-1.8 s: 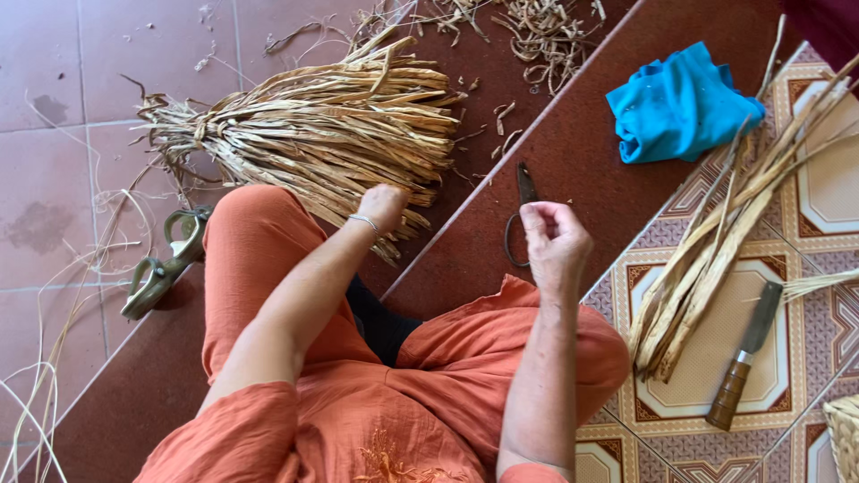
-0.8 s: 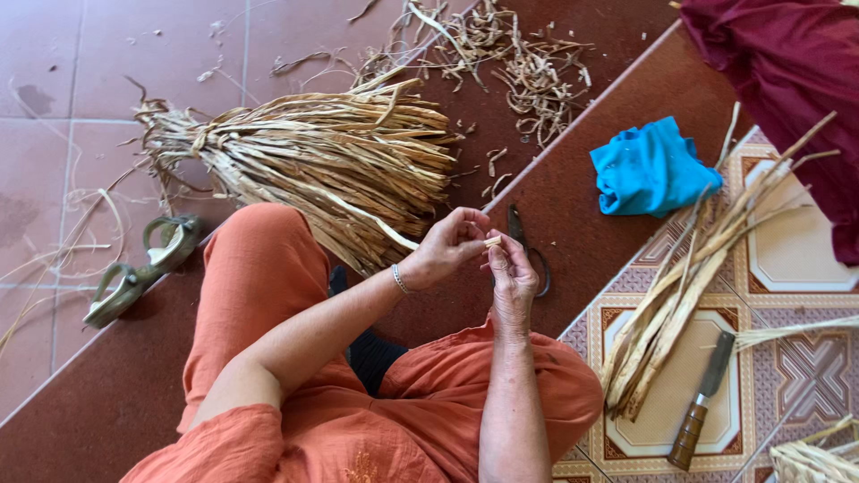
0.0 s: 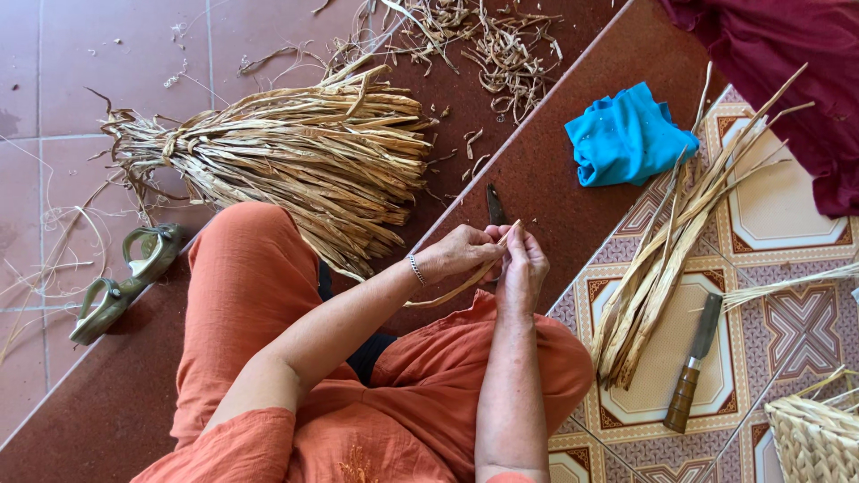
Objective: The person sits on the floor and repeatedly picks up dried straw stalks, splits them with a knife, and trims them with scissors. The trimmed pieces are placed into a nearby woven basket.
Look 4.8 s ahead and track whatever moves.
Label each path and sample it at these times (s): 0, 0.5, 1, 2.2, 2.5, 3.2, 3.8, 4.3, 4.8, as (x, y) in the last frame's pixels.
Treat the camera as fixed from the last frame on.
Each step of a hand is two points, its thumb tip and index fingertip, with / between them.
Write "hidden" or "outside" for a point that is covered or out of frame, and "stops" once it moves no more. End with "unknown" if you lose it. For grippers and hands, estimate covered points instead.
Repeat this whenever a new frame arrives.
black metal scissors: (498, 221) (498, 221) (498, 221) (498, 221) (498, 221) (494, 230) (462, 231) (447, 225) (447, 232)
dried straw stalk: (369, 284) (475, 303) (498, 304) (406, 236) (367, 245) (365, 262) (358, 260) stops
left hand: (504, 247)/(497, 266) (490, 302)/(481, 318) (411, 334)/(398, 358) (365, 196)/(379, 166) (462, 233)/(464, 217) (434, 187)/(435, 188) (437, 185)/(439, 189) (437, 188)/(441, 193) (438, 192)/(437, 201)
right hand: (519, 227)/(505, 228) (605, 242)/(591, 239) (644, 259)/(632, 256) (542, 214)/(546, 212) (471, 221)/(476, 222) (501, 250)/(513, 236) (453, 234)/(473, 206) (432, 242)/(460, 207) (436, 238)/(455, 218)

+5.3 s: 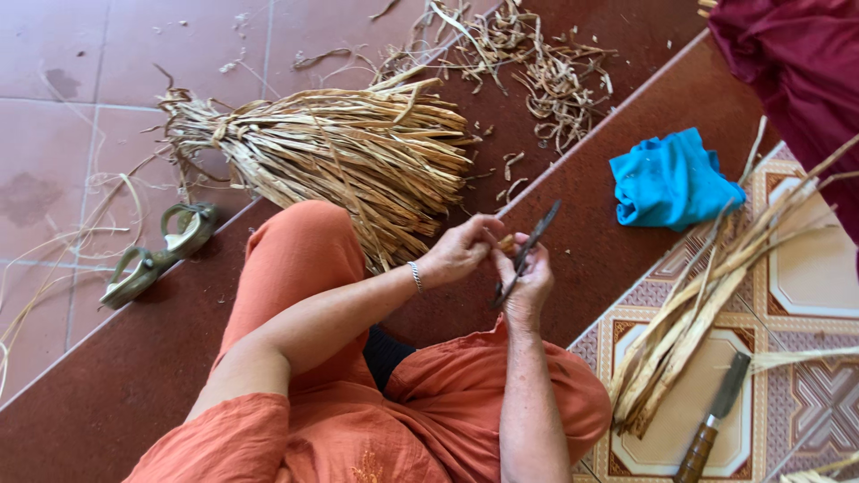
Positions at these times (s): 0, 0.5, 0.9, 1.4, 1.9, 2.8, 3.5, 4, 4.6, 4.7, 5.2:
black metal scissors: (525, 252) (546, 262) (534, 262) (521, 252) (524, 252) (564, 270) (529, 258) (536, 258) (543, 257) (543, 259) (536, 254)
dried straw stalk: (396, 263) (396, 269) (393, 276) (395, 266) (374, 318) (494, 193) (696, 317) hidden hidden hidden hidden
left hand: (487, 244)/(500, 229) (380, 181)/(362, 153) (362, 183)/(348, 170) (441, 212)/(451, 207) (443, 222)/(457, 217) (472, 200)/(476, 202) (645, 376)/(661, 376) (608, 252)/(619, 247) (403, 215)/(415, 210) (407, 218)/(414, 212) (470, 208)/(466, 207)
right hand: (496, 251)/(516, 236) (525, 254)/(543, 244) (512, 260)/(526, 245) (521, 253)/(511, 241) (521, 249)/(507, 251) (551, 249)/(545, 254) (495, 252)/(510, 260) (520, 263)/(542, 253) (522, 268)/(549, 251) (527, 271)/(552, 254) (527, 272)/(550, 246)

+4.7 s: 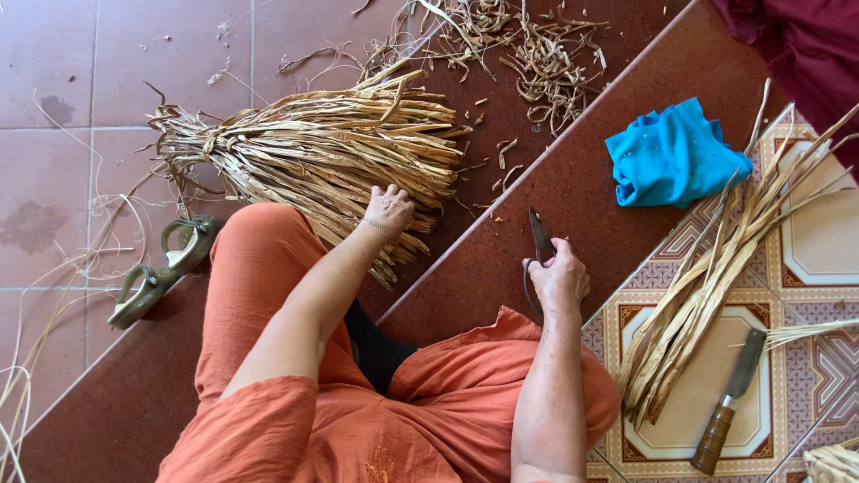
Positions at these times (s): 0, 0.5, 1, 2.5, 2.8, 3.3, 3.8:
dried straw stalk: hidden (379, 201) (394, 223) (463, 293) (526, 294) (539, 307) (545, 276)
left hand: (403, 216)/(410, 210) (464, 202)/(460, 201) (501, 241)/(500, 237) (540, 270)/(532, 285) (526, 299)/(520, 313) (483, 320)/(476, 335) (433, 287)/(450, 278)
right hand: (527, 262)/(551, 242) (527, 262)/(549, 234) (522, 242)/(525, 233) (585, 243)/(574, 240) (654, 261)/(643, 258) (701, 280)/(686, 276) (689, 262)/(671, 256)

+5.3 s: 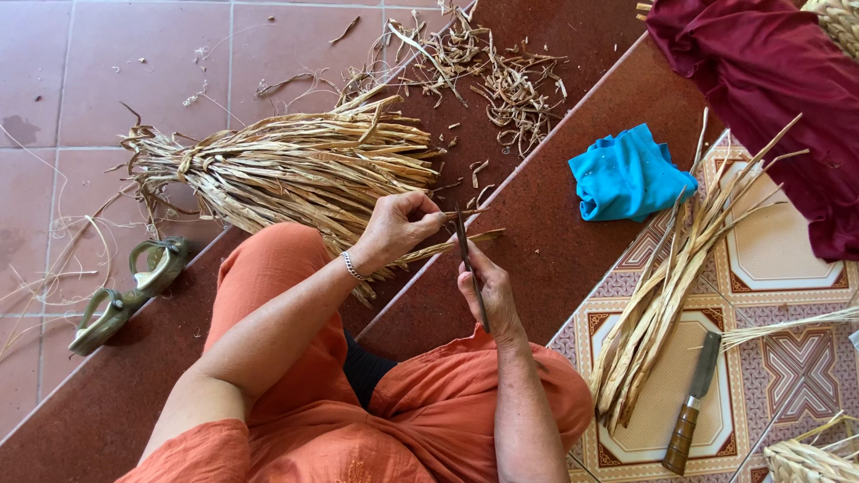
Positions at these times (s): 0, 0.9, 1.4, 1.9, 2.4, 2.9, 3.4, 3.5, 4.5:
black metal scissors: (468, 262) (505, 256) (459, 266) (480, 266) (465, 269) (464, 268) (490, 259) (501, 262) (496, 269)
dried straw stalk: (409, 256) (443, 282) (416, 320) (378, 314) (375, 320) (375, 317) (382, 314) (383, 313) (470, 274)
left hand: (440, 217)/(435, 219) (436, 246)/(445, 277) (454, 220)/(455, 212) (453, 221)/(456, 221) (454, 230)/(456, 234) (453, 233)/(450, 239) (452, 228)/(455, 229) (450, 225)/(454, 222) (467, 287)/(478, 283)
right hand: (458, 272)/(458, 236) (480, 247)/(500, 240) (427, 276)/(447, 261) (460, 260)/(474, 236) (450, 266)/(467, 243) (450, 267)/(467, 243) (475, 254)/(490, 260) (484, 270)/(509, 252) (489, 258)/(456, 262)

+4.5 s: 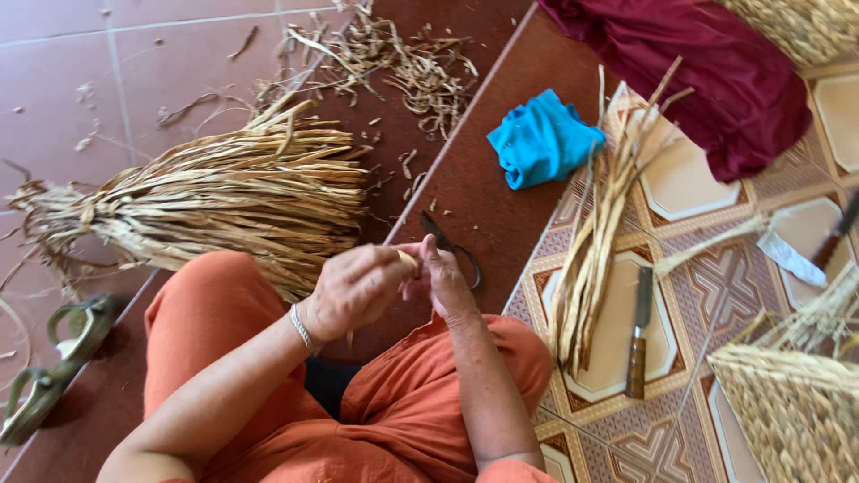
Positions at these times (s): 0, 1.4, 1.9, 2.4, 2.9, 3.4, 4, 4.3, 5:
dried straw stalk: hidden hidden hidden hidden hidden (327, 268) (321, 305) (371, 305) (451, 303)
left hand: (401, 274)/(409, 268) (414, 288)/(430, 275) (370, 212)/(374, 203) (324, 249)/(325, 245) (341, 225)/(341, 220) (433, 247)/(431, 248) (451, 252)/(447, 268) (454, 274)/(449, 291) (378, 338)/(374, 354)
right hand: (426, 242)/(396, 254) (573, 300)/(605, 285) (556, 253)/(578, 246) (438, 249)/(444, 243) (432, 248)/(434, 241) (449, 238)/(443, 230) (464, 229)/(443, 234) (507, 229)/(492, 230) (585, 249)/(575, 249)

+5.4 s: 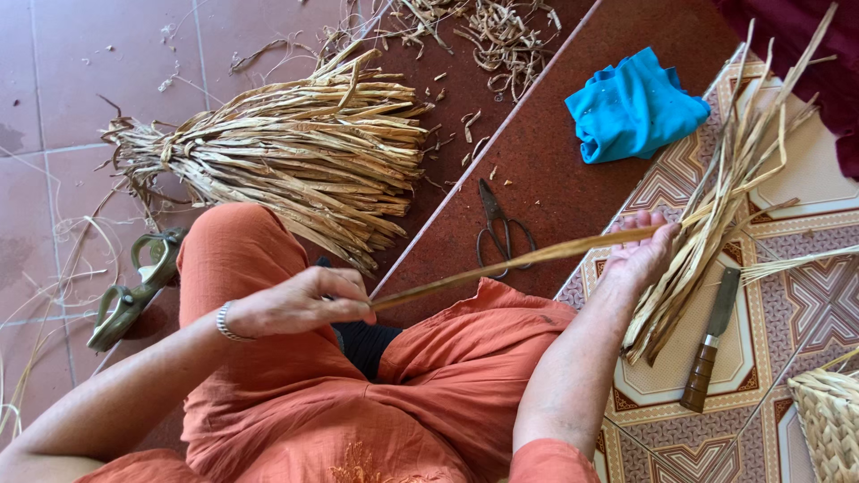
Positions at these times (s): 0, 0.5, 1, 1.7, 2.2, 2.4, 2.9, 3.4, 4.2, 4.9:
black metal scissors: (499, 225) (499, 225) (500, 229) (497, 215) (493, 216) (489, 214) (539, 213) (550, 217) (556, 222) (556, 222)
dried straw stalk: (497, 268) (394, 161) (407, 209) (398, 214) (399, 214) (402, 216) (404, 212) (415, 229) (431, 254) (489, 268)
left hand: (367, 309)/(372, 318) (332, 163)/(348, 149) (367, 164)/(376, 158) (390, 189)/(390, 180) (392, 189)/(392, 182) (398, 199)/(400, 190) (382, 173)/(384, 166) (372, 218)/(383, 207) (488, 210)/(481, 223) (495, 271)/(491, 283)
right hand: (680, 227)/(658, 218) (501, 250)/(515, 230) (503, 246)/(517, 218) (498, 232)/(489, 194) (488, 231)/(487, 198) (483, 229)/(483, 198) (522, 215)/(545, 208) (539, 223)/(554, 224) (513, 197)/(512, 198) (607, 203)/(605, 201)

